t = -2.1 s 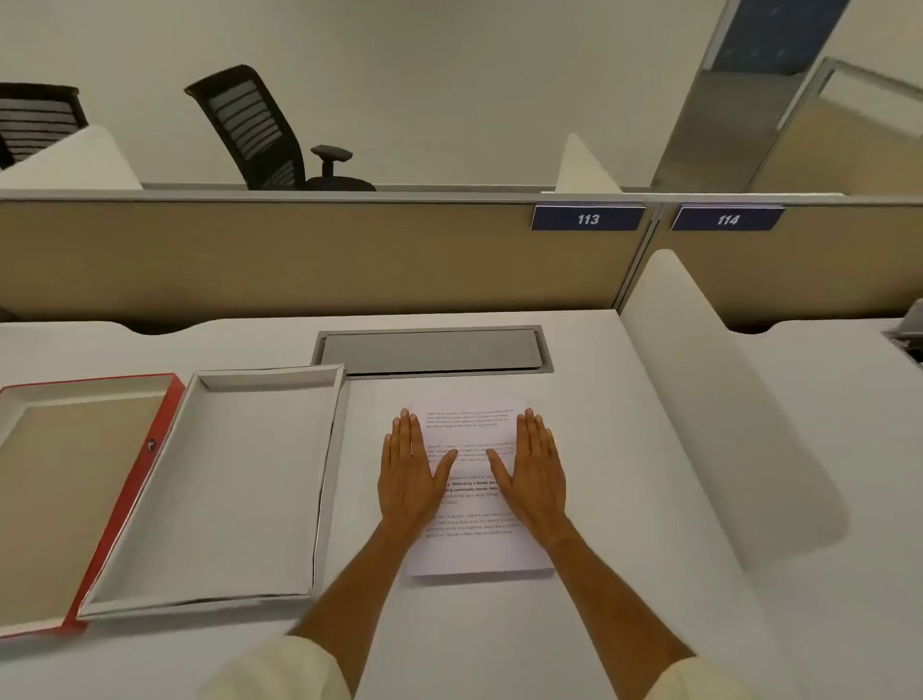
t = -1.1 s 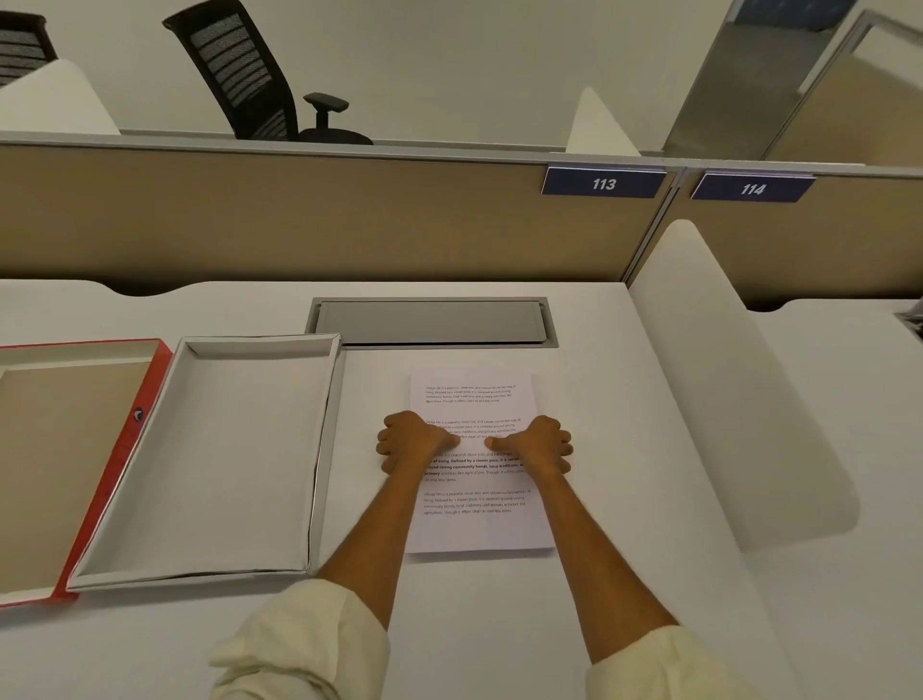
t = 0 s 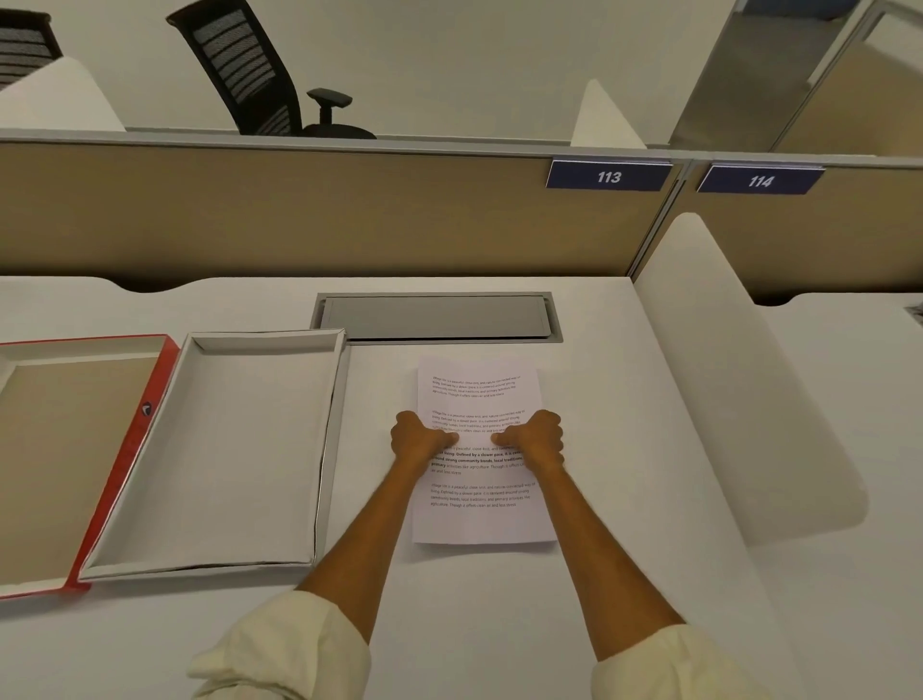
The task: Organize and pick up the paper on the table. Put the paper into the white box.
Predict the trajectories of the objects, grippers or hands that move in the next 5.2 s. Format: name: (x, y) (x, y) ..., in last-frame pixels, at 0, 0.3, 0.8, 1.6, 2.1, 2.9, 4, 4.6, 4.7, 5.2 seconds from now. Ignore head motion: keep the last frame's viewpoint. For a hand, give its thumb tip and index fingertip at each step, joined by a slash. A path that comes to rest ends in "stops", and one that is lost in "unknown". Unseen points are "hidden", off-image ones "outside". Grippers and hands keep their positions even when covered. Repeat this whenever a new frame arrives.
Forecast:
stack of printed paper: (480, 446) (483, 409) (490, 387) (491, 397) (490, 396) (484, 394) (383, 421) (252, 435) (234, 436) (206, 436)
left hand: (460, 436)/(428, 427) (453, 399)/(419, 387) (458, 391)/(421, 373) (473, 412)/(426, 373) (457, 403)/(426, 375) (453, 383)/(417, 358) (356, 410)/(335, 387) (227, 423)/(213, 401) (212, 424)/(199, 402) (190, 431)/(179, 408)
right hand: (487, 439)/(532, 428) (497, 401)/(543, 387) (509, 388)/(562, 374) (503, 399)/(556, 367) (506, 400)/(555, 378) (504, 377)/(550, 366) (399, 405)/(440, 397) (275, 417)/(319, 405) (262, 417)/(305, 404) (235, 423)/(285, 408)

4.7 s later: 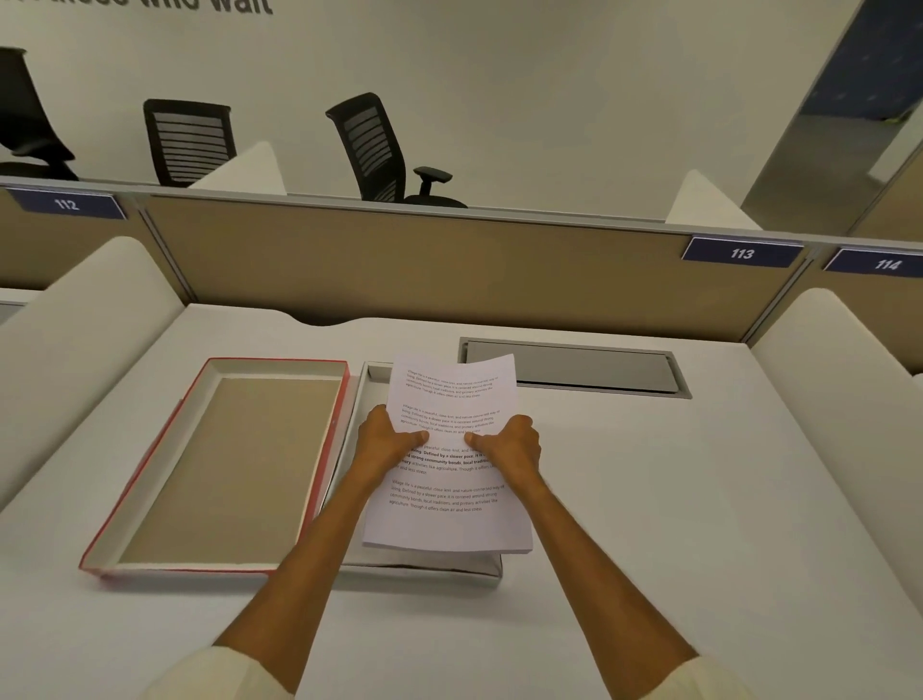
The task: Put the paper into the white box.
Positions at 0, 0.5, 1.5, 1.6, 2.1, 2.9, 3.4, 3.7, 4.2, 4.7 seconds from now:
stack of printed paper: (450, 449) (418, 449) (416, 458) stops
left hand: (428, 437)/(410, 418) (398, 442)/(381, 423) (394, 448)/(380, 433) (394, 448)/(380, 433) (394, 451)/(376, 435) (396, 449)/(366, 435) (390, 457)/(367, 445) (389, 454)/(368, 445) (403, 480)/(399, 489) (413, 491)/(406, 491)
right hand: (464, 436)/(492, 430) (432, 440)/(465, 432) (441, 463)/(452, 456) (441, 463)/(452, 455) (441, 462)/(452, 453) (436, 463)/(458, 448) (448, 461)/(467, 449) (450, 461)/(464, 450) (439, 391)/(457, 370) (429, 382)/(427, 383)

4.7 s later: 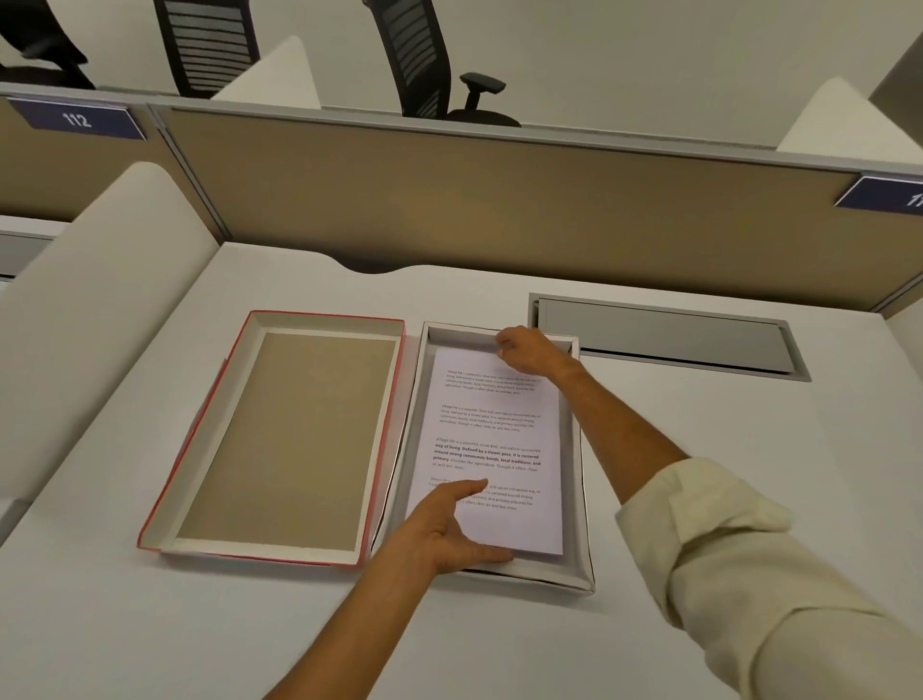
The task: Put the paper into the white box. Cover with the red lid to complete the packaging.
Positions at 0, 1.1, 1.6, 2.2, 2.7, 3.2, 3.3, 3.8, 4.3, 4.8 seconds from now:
red box lid: (291, 432) (291, 432) (291, 432) (292, 437) (243, 418) (275, 427) (282, 430) (300, 410) (468, 414) (492, 436)
left hand: (501, 497)/(489, 491) (501, 506)/(486, 492) (329, 416)/(320, 394) (181, 466)/(173, 450) (112, 408)/(126, 379) (221, 426)/(196, 392) (235, 433)/(211, 396) (254, 367)/(269, 363) (362, 400)/(376, 386) (398, 412)/(403, 394)
right hand: (504, 353)/(499, 351) (503, 351)/(490, 357) (427, 356)/(431, 330) (361, 470)/(365, 437) (278, 390)/(300, 359) (238, 341)/(254, 324) (248, 347)/(261, 324) (397, 348)/(395, 315) (594, 371)/(577, 390) (594, 418)/(596, 420)

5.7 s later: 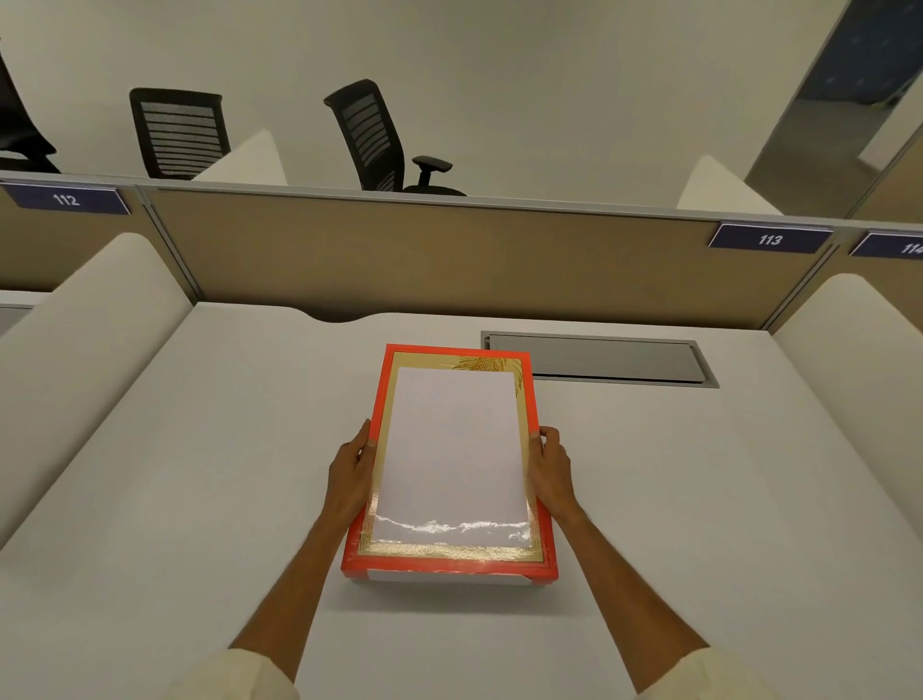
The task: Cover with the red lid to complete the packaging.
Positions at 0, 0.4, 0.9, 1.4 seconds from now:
left hand: (374, 435)/(385, 442) (375, 437)/(386, 450) (429, 435)/(407, 403) (426, 444)/(402, 417)
right hand: (529, 433)/(532, 432) (527, 428)/(529, 435) (486, 441)/(513, 406) (480, 451)/(511, 419)

